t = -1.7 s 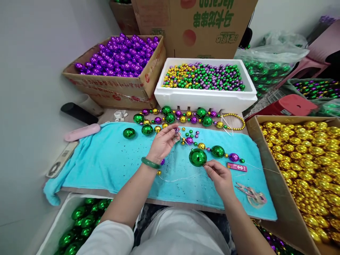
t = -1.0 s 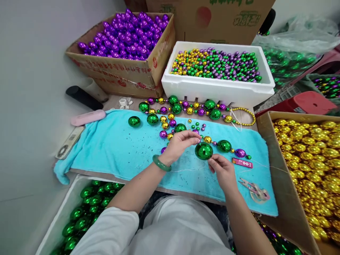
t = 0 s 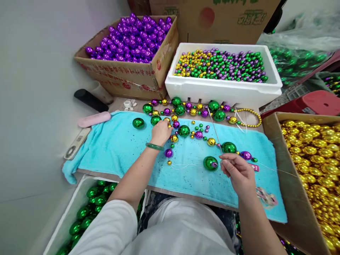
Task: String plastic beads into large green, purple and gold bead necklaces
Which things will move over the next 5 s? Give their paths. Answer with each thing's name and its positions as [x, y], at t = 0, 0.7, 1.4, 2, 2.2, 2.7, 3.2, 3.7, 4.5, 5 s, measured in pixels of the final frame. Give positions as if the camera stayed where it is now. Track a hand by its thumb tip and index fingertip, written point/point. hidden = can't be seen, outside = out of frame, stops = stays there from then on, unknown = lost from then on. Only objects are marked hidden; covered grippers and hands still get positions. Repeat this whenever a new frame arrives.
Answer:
long beading needle: [216, 133] [198, 147] [200, 148] [205, 152] [205, 152] [200, 147] [212, 147] [210, 142] [207, 142] [216, 135]
medium gold bead: [167, 123] [180, 126] [180, 127] [186, 138] [188, 139] [205, 152] [220, 156] [220, 152] [217, 153] [224, 151]
small green bead: [193, 132] hidden hidden hidden hidden hidden hidden [196, 119] [206, 139] [220, 142]
left hand: [172, 128]/[170, 126] [183, 131]/[182, 121] [182, 132]/[181, 122] [191, 148]/[191, 133] [193, 149]/[192, 134] [200, 157]/[206, 141] [199, 128]/[198, 129] [194, 117]/[199, 116] [200, 130]/[197, 113] [177, 121]/[178, 121]
right hand: [223, 160]/[219, 158] [213, 163]/[210, 164] [216, 166]/[213, 166] [222, 165]/[219, 166] [222, 165]/[219, 165] [219, 163]/[216, 163] [224, 163]/[221, 163] [225, 160]/[223, 160] [220, 160]/[220, 160] [227, 157]/[227, 159]

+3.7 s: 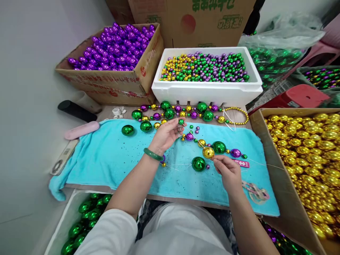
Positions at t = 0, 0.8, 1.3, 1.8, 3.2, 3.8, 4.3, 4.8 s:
long beading needle: [199, 143] [195, 143] [204, 136] [192, 143] [206, 140] [197, 141] [196, 143] [190, 137]
medium gold bead: [208, 152] [205, 154] [212, 151] [204, 155] [212, 151] [207, 152] [204, 153] [194, 165]
small green bead: [181, 123] [194, 141] [208, 143] [198, 147] [208, 144] [201, 145] [197, 146] hidden
medium purple bead: hidden hidden [167, 129] [168, 125] [204, 136] [195, 137] [192, 139] [191, 156]
small gold bead: [182, 125] [182, 125] [182, 125] [182, 125] [185, 123] [181, 121] [186, 130] [190, 148]
left hand: [179, 120]/[184, 119] [185, 133]/[182, 117] [166, 125]/[167, 125] [169, 125]/[171, 120] [184, 126]/[187, 124] [180, 119]/[182, 118] [186, 128]/[187, 125] [196, 124]/[199, 127]
right hand: [214, 160]/[212, 160] [209, 161]/[209, 161] [215, 157]/[216, 159] [208, 161]/[208, 163] [215, 157]/[216, 159] [210, 158]/[211, 161] [208, 160]/[209, 158] [201, 162]/[202, 153]

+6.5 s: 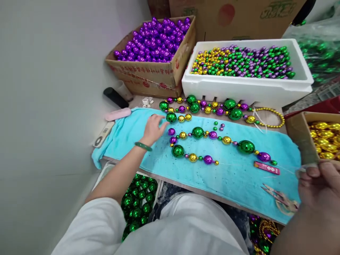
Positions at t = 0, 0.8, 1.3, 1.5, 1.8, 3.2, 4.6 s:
long beading needle: hidden [202, 143] [201, 145] [201, 145] [208, 146] [247, 134] [227, 138]
large green bead: [164, 120] [186, 122] [188, 123] [189, 122] [200, 127] [258, 147] [249, 149]
small purple bead: [221, 129] [221, 129] [221, 129] [221, 129] [221, 129] [221, 129] [215, 120]
left hand: [168, 126]/[166, 121] [179, 114]/[187, 117] [180, 115]/[188, 118] [180, 115]/[188, 118] [195, 124]/[193, 123] [220, 128]/[220, 131] [217, 121]/[219, 115]
right hand: [310, 160]/[319, 162] [218, 163]/[212, 161] [218, 165]/[212, 163] [218, 165]/[212, 163] [219, 163]/[213, 162] [255, 157]/[253, 161] [245, 161]/[243, 164]

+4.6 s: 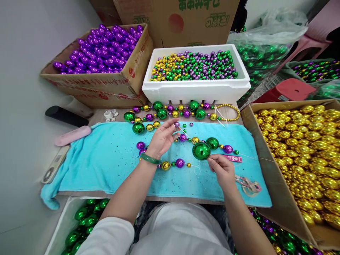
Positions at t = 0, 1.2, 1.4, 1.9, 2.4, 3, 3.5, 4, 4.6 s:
long beading needle: [191, 140] [192, 145] [197, 145] [186, 131] [197, 131] [186, 140] [186, 144] [193, 147] [202, 134]
large green bead: [201, 151] [195, 151] [201, 150] [200, 166] stops
small purple bead: [177, 125] [191, 138] [193, 140] [194, 158] [194, 158] hidden hidden hidden hidden
medium gold bead: [157, 125] [157, 125] [157, 125] [157, 125] [161, 124] [167, 122] [167, 123] [186, 138] [208, 146]
left hand: [176, 126]/[177, 120] [190, 136]/[196, 133] [190, 135]/[192, 136] [193, 136]/[195, 138] [166, 127]/[167, 123] [162, 119]/[167, 120] [164, 121]/[165, 120] [189, 144]/[178, 118] [186, 126]/[186, 124]
right hand: [208, 159]/[208, 162] [203, 158]/[204, 155] [205, 157]/[206, 154] [203, 151]/[203, 145] [208, 156]/[205, 155] [200, 159]/[197, 158] [199, 161]/[196, 160] [200, 158]/[197, 157] [211, 154]/[210, 153]

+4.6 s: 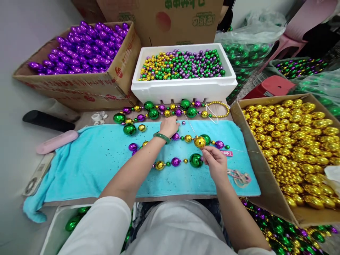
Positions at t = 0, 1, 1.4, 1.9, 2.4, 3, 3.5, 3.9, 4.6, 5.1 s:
long beading needle: [193, 132] [186, 135] [187, 133] [231, 116] [262, 104] [189, 134] [175, 144] [165, 149] [168, 148] [169, 147]
large green bead: [139, 165] [139, 165] [139, 165] [140, 166] [122, 160] stops
small green bead: [168, 164] [168, 164] [168, 164] [156, 165] [144, 167] [134, 171] stops
medium purple bead: [176, 162] [176, 162] [176, 162] [175, 162] [150, 167] [141, 170] stops
small gold bead: [185, 161] [185, 161] [185, 161] [185, 161] [157, 166] [149, 168] stops
large green bead: [197, 161] [197, 161] [197, 161] [200, 160] [202, 161] [175, 174] stops
small purple bead: hidden hidden [197, 158] [211, 158] [221, 158] [182, 170] stops
medium gold bead: [200, 142] [193, 144] [194, 143] [230, 136] [252, 137] [197, 148] [185, 153] [177, 158] [179, 157] [180, 156]
small green bead: hidden [170, 117] [190, 139] [232, 124] [257, 122] [193, 139] [179, 146] [170, 151] [172, 150] [173, 149]
medium purple bead: [133, 147] [133, 147] [133, 147] [133, 147] [133, 147] [125, 141] [127, 135] [144, 132] [148, 131] [150, 132]
left hand: [179, 125]/[178, 122] [167, 114]/[172, 115] [187, 135]/[189, 132] [172, 168]/[175, 161] [136, 170]/[142, 169] [127, 142]/[125, 138] [135, 135]/[134, 131] [141, 129]/[145, 127] [145, 129]/[147, 126] [148, 132]/[147, 130]
right hand: [202, 150]/[201, 150] [197, 152]/[196, 152] [197, 151]/[197, 150] [230, 147]/[233, 147] [245, 148]/[247, 147] [200, 156]/[200, 155] [190, 160]/[190, 160] [183, 164]/[181, 164] stops

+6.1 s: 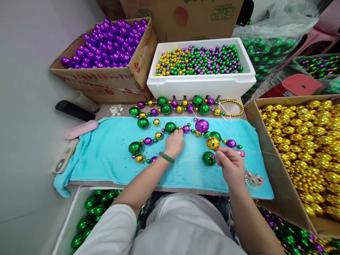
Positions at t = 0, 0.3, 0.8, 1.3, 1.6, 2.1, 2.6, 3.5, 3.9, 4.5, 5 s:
long beading needle: [205, 132] [199, 137] [190, 139] [190, 141] [172, 135] [186, 133] [191, 121] [273, 121] [235, 131] [192, 142] [183, 143]
large green bead: [208, 159] [208, 159] [208, 159] [208, 159] [208, 159] [208, 159] [208, 159] [153, 158] [150, 156] [152, 159] [152, 159]
small purple bead: [213, 157] [213, 157] [213, 157] [213, 157] hidden hidden hidden [161, 156] [161, 155] [161, 159] [161, 159]
medium gold bead: [213, 143] [207, 148] [201, 149] [199, 149] [191, 157] [188, 157] [179, 157] [168, 157] stops
small green bead: [208, 135] [200, 138] [193, 142] [192, 141] [183, 148] [191, 161] [184, 159] [175, 156] stops
medium purple bead: [202, 126] [194, 131] [187, 135] [185, 134] [176, 136] [184, 152] [188, 157] [183, 156] stops
small gold bead: hidden [179, 127] [169, 122] [175, 128] [164, 126] [183, 143] [195, 153] [191, 156] stops
large green bead: [143, 123] [143, 123] [143, 123] [143, 123] [143, 123] [143, 123] [143, 123] [143, 123] [143, 123] [149, 121] [162, 124]
left hand: [181, 137]/[183, 134] [179, 127]/[181, 124] [168, 122]/[172, 119] [173, 124]/[179, 124] [162, 120]/[166, 119] [191, 123]/[191, 128] [186, 109]/[192, 103] [157, 162]/[158, 153] [160, 153]/[156, 144] [145, 115]/[152, 121] [157, 118]/[166, 122]
right hand: [217, 151]/[215, 151] [212, 155]/[211, 156] [206, 157]/[204, 158] [203, 156]/[204, 157] [195, 163]/[193, 151] [192, 148]/[190, 142] [194, 144]/[196, 146] [265, 147]/[266, 150] [290, 147]/[292, 152] [204, 157]/[202, 156] [202, 161]/[197, 160]

